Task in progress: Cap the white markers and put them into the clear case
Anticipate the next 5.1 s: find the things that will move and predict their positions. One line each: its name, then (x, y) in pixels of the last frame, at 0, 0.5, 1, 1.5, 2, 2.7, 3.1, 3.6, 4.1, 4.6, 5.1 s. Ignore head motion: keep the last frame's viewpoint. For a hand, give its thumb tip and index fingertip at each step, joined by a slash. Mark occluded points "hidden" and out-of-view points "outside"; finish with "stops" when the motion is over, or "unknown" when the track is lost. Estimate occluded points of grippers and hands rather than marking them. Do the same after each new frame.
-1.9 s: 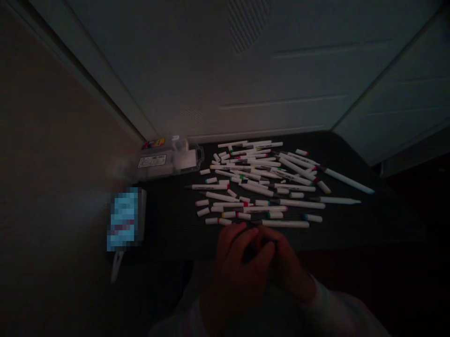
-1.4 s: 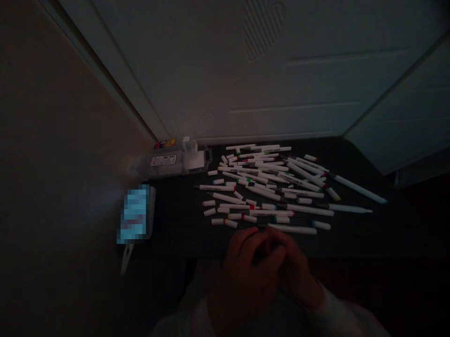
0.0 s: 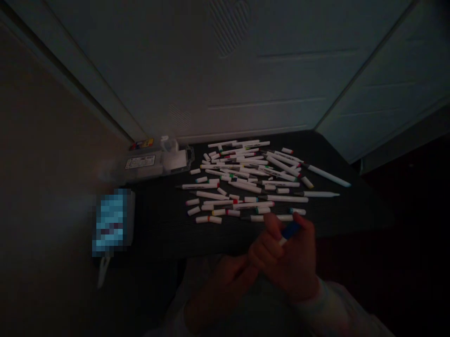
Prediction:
white marker with blue cap: (278, 244) (277, 242) (267, 238) (256, 239) (254, 244) (262, 252) (263, 252) (263, 253) (270, 254) (260, 251) hidden
left hand: (259, 263)/(255, 282) (258, 263)/(258, 280) (250, 253)/(247, 272) (236, 254)/(236, 252) (234, 257)/(233, 254) (239, 266)/(241, 277) (239, 269)/(245, 268) (239, 270)/(245, 251) (252, 270)/(254, 272) (232, 252)/(236, 242) (245, 260)/(258, 253)
right hand: (295, 210)/(281, 239) (292, 212)/(280, 240) (286, 207)/(272, 227) (291, 213)/(283, 218) (289, 221)/(284, 223) (296, 216)/(264, 229) (303, 217)/(253, 228) (303, 218)/(249, 245) (306, 219)/(277, 264) (265, 252)/(254, 266) (253, 264)/(234, 249)

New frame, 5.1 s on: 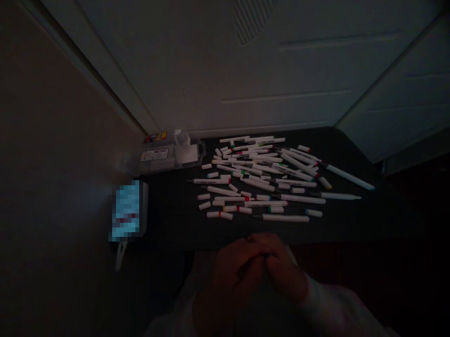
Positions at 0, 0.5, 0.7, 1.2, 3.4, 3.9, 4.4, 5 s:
white marker with blue cap: hidden hidden hidden (242, 239) hidden hidden (279, 214) (280, 216)
open clear hinged case: (166, 153) (166, 153) (166, 153) (166, 153) (158, 151) (156, 150) (160, 145) (170, 126)
left hand: (260, 259)/(274, 253) (257, 260)/(266, 244) (257, 258)/(266, 246) (236, 233)/(236, 228) (188, 162)/(190, 166) (186, 160)/(188, 160) (190, 157)/(194, 160) (187, 143)/(186, 148)
right hand: (269, 264)/(247, 246) (268, 259)/(241, 257) (265, 251)/(250, 261) (245, 246)/(229, 240) unknown

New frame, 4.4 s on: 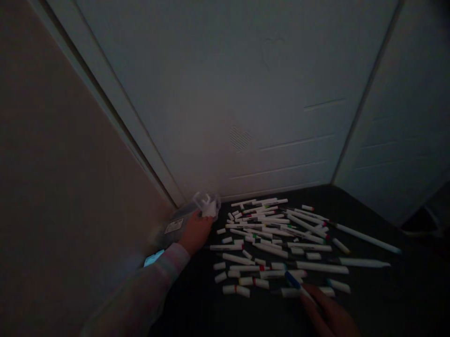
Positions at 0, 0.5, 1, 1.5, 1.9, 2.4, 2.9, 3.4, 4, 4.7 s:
white marker with blue cap: (302, 289) (303, 292) (303, 291) (304, 291) (305, 292) (319, 296) outside (343, 327) (326, 291) (307, 266)
open clear hinged case: (188, 216) (196, 203) (200, 201) (209, 201) (212, 192) (237, 247) outside outside outside (265, 324)
pile of white markers and caps: (273, 243) (273, 243) (273, 243) (273, 243) (273, 243) (273, 243) (273, 243) (273, 243) (271, 241) (272, 233)
left hand: (209, 224)/(212, 226) (208, 214)/(206, 217) (208, 211)/(204, 212) (202, 198)/(196, 203) (207, 192)/(201, 194) (248, 311)/(260, 295) unknown
right hand: (302, 300)/(294, 290) (301, 299)/(293, 290) (302, 298)/(294, 291) (302, 299)/(295, 291) (303, 299)/(296, 291) (310, 297)/(304, 290) outside/(326, 319) (332, 333)/(314, 302) (325, 294)/(315, 282) (305, 269)/(300, 263)

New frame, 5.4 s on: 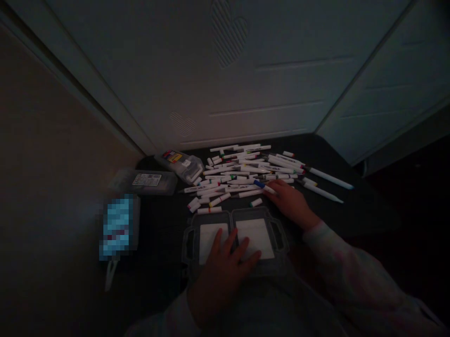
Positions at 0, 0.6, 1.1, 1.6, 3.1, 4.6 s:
white marker with blue cap: (266, 188) (272, 193) (289, 199) (269, 235) (209, 263) (208, 254)
open clear hinged case: (234, 243) (235, 245) (237, 246) (244, 249) (264, 244) (254, 245)
left hand: (243, 269)/(260, 254) (249, 274)/(264, 257) (175, 260)/(165, 249) (214, 269)/(214, 260) (240, 292)/(244, 272) (224, 258)/(228, 248)
right hand: (265, 191)/(263, 189) (271, 196)/(267, 190) (295, 203)/(289, 200) (286, 233)/(281, 226) (234, 273)/(224, 249) (289, 233)/(282, 223)

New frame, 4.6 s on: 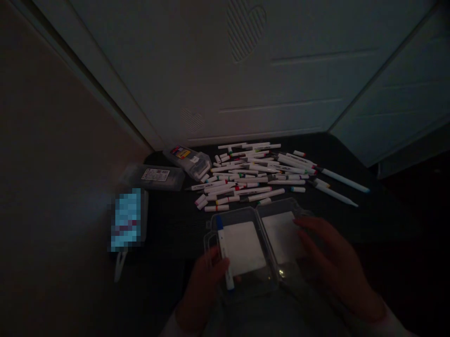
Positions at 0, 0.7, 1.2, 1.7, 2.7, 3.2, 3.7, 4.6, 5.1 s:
white marker with blue cap: (224, 252) (219, 245) stops
open clear hinged case: (262, 245) (255, 245) (247, 235) (242, 218) (249, 240) (249, 239) (247, 239) (246, 232) (247, 238)
closed clear case with colorful label: (189, 162) (189, 162) (189, 162) (189, 162) (189, 162) (188, 160) (189, 158) (159, 137) (162, 137)
left hand: (233, 257)/(235, 246) (207, 245)/(202, 229) (198, 231)/(201, 219) (198, 208)/(210, 206) (195, 194)/(198, 189) (197, 170)/(190, 163) (189, 157)/(184, 155) (129, 120)/(137, 127) unknown
right hand: (301, 235)/(293, 224) (292, 225)/(286, 218) (285, 216)/(278, 209) stops

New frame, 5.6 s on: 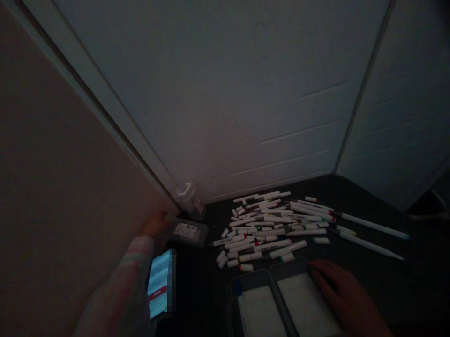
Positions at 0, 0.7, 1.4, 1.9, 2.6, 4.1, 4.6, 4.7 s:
open clear hinged case: (278, 303) (279, 307) (283, 315) stops
closed clear case with white label: (186, 231) (173, 212) stops
left hand: (172, 216)/(169, 214) (170, 203)/(169, 196) (174, 196)/(168, 186) (213, 239)/(210, 232) (211, 259)/(210, 256) stops
right hand: (313, 275)/(305, 267) (311, 273)/(304, 265) (313, 274)/(306, 267) (314, 275)/(308, 268) (314, 273)/(307, 267) (316, 244)/(309, 239) (313, 247)/(304, 240) (314, 247)/(305, 240)

